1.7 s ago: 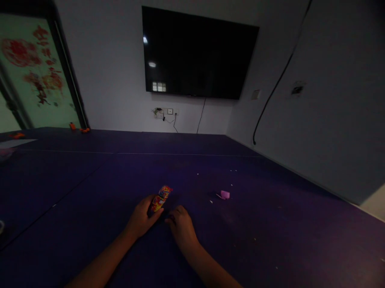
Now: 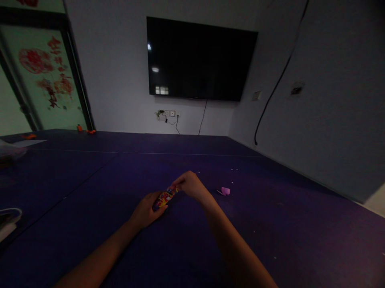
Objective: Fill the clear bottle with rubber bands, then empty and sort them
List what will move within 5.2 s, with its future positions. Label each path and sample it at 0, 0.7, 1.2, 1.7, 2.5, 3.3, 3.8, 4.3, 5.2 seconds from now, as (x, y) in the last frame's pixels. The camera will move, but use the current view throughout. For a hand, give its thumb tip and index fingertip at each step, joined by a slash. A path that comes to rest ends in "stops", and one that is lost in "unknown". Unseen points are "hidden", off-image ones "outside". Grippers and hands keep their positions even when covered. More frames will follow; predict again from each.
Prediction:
clear bottle with colorful label: (165, 198) (161, 198) (158, 197) (157, 198) (151, 185) (160, 193) (161, 195) (161, 201) (162, 194)
pink bottle cap with loop: (226, 191) (226, 191) (226, 191) (226, 191) (226, 191) (226, 191) (226, 191) (226, 191) (199, 189)
left hand: (165, 206)/(164, 194) (164, 204)/(163, 192) (162, 203)/(161, 192) (161, 201)/(160, 190) (156, 191)/(152, 186) (163, 200)/(160, 192) (163, 202)/(161, 192) (164, 206)/(164, 195) (164, 202)/(162, 192)
right hand: (177, 188)/(171, 187) (170, 186)/(167, 183) (166, 185)/(157, 183) (171, 180)/(160, 181) (166, 213)/(165, 209) (176, 178)/(173, 179) (172, 174)/(169, 184) (167, 178)/(164, 179) (226, 188)/(225, 187)

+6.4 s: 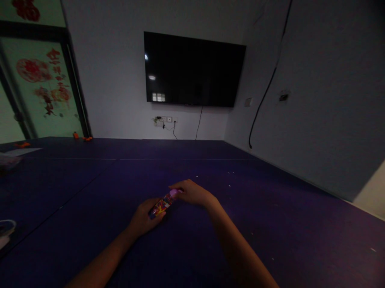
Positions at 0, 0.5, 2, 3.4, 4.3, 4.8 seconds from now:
clear bottle with colorful label: (162, 206) (163, 206) (158, 204) (245, 189) stops
pink bottle cap with loop: (174, 194) (175, 194) (169, 190) (249, 179) stops
left hand: (163, 213)/(163, 202) (164, 214)/(163, 202) (161, 210)/(160, 199) (164, 209)/(166, 202) (164, 210)/(166, 203) (191, 222)/(193, 202)
right hand: (175, 196)/(166, 193) (174, 185)/(172, 181) (166, 193)/(163, 186) (244, 179)/(245, 180) (239, 154)/(242, 153) (183, 223)/(177, 221)

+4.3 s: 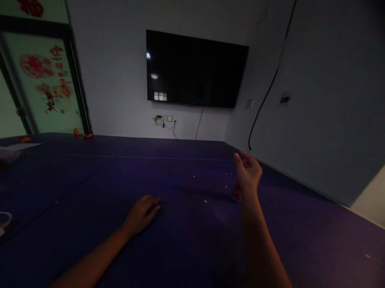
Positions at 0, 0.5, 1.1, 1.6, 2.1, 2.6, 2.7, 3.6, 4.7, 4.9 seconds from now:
left hand: (158, 208)/(160, 201) (184, 221)/(187, 201) (181, 220)/(188, 209) stops
right hand: (234, 155)/(238, 154) (175, 222)/(169, 219) (162, 235)/(167, 227) stops

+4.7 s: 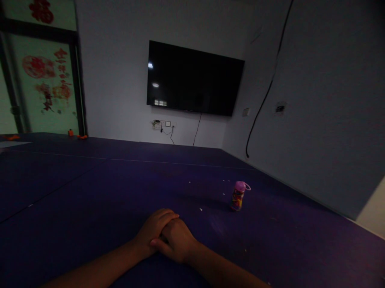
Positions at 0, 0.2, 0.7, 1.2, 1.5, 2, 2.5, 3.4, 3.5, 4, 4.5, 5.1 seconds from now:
clear bottle with colorful label: (238, 198) (238, 198) (238, 198) (238, 198) (238, 198) (238, 198) (238, 198) (237, 199) (230, 197) (165, 206) (165, 213) (169, 219)
pink bottle cap with loop: (240, 186) (240, 186) (240, 186) (240, 186) (240, 186) (240, 186) (240, 186) (238, 185) (230, 183) (179, 195) (180, 200) (185, 212)
left hand: (172, 231)/(180, 218) (172, 232)/(180, 219) (173, 232)/(181, 219) (172, 231)/(180, 219) (173, 231)/(180, 220) (172, 231)/(180, 220) (172, 230)/(179, 218) (166, 215)/(170, 202) (166, 216)/(170, 203) (167, 213)/(165, 196) (165, 222)/(169, 209) (166, 227)/(172, 214)
right hand: (149, 248)/(155, 238) (149, 247)/(156, 238) (148, 248)/(156, 240) (148, 248)/(156, 240) (148, 247)/(156, 240) (148, 248)/(155, 240) (148, 248)/(156, 242) (233, 188)/(240, 188) (227, 184)/(234, 186) (174, 196)/(175, 198) (179, 209)/(172, 201) (178, 206)/(180, 203)

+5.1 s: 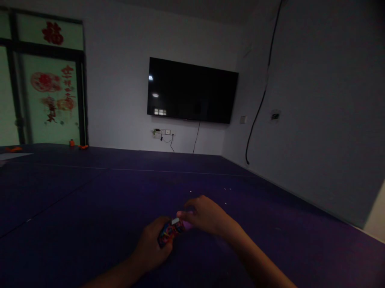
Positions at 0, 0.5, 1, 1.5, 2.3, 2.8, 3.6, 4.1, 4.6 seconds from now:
clear bottle with colorful label: (171, 231) (168, 223) (169, 223) (171, 217) (157, 204) (159, 210) (166, 203) (165, 197) (161, 197)
pink bottle cap with loop: (188, 223) (184, 209) (185, 210) (191, 202) (206, 207) (214, 209) stops
left hand: (168, 240)/(174, 225) (165, 234)/(169, 218) (168, 233)/(171, 218) (168, 230)/(168, 216) (154, 210)/(150, 198) (154, 216)/(160, 199) (168, 219)/(169, 207) (170, 213)/(168, 202) (167, 206)/(165, 201)
right hand: (180, 217)/(182, 214) (181, 221)/(174, 202) (188, 216)/(176, 207) (189, 210)/(182, 202) (209, 207)/(207, 198) (169, 219)/(163, 204) (164, 216)/(164, 203) (177, 208)/(174, 199) (179, 222)/(167, 210)

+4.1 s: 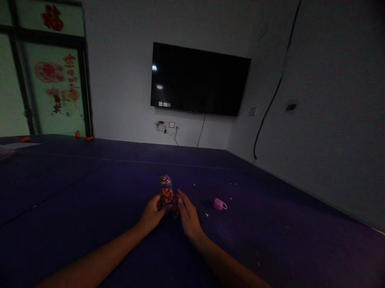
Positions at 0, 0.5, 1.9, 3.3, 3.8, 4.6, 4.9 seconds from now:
clear bottle with colorful label: (167, 190) (164, 189) (161, 190) (160, 189) (161, 190) (158, 189) (157, 189)
bunch of colorful rubber bands: (174, 211) (174, 211) (169, 210) (172, 209) (165, 209) stops
left hand: (172, 206)/(170, 195) (169, 199)/(168, 194) (167, 198)/(167, 196) (166, 197)/(164, 196) (167, 198)/(167, 197) (165, 197)/(163, 195) (165, 197)/(162, 195)
right hand: (180, 202)/(176, 192) (181, 216)/(169, 203) (175, 214)/(168, 201) (169, 224)/(166, 230) (172, 219)/(167, 198) (169, 213)/(165, 199) (172, 210)/(167, 202)

